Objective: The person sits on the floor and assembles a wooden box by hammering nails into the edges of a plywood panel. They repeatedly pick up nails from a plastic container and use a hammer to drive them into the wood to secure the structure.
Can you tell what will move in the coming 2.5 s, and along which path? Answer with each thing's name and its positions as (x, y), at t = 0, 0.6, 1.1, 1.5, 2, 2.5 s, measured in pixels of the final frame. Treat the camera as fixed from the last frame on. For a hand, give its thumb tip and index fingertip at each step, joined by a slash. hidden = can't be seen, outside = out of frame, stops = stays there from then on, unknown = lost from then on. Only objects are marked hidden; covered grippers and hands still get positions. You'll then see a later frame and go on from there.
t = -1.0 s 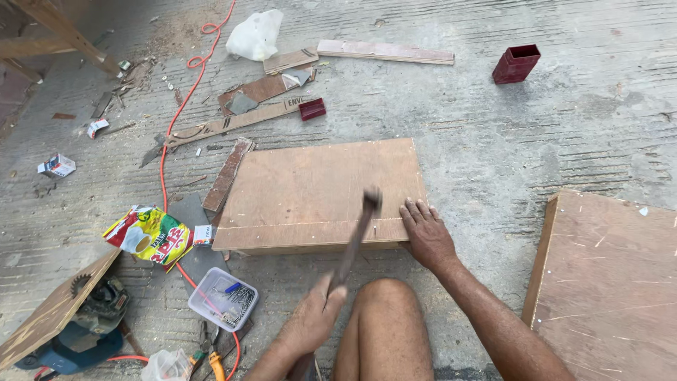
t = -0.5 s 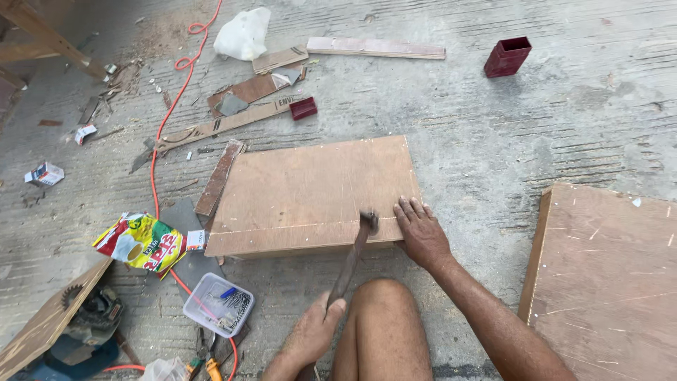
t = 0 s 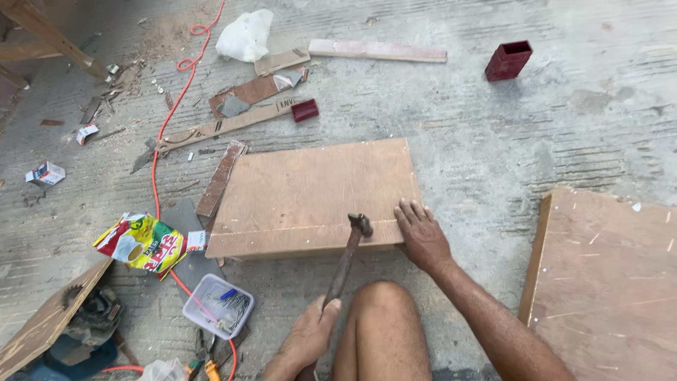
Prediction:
claw hammer with dark handle: (338, 282) (335, 258) (310, 240) (360, 266) (339, 255) (337, 268)
left hand: (341, 296)/(339, 297) (325, 299)/(322, 294) (312, 277)/(320, 283) (348, 293)/(343, 295) (330, 301)/(328, 308) (334, 300)/(331, 294)

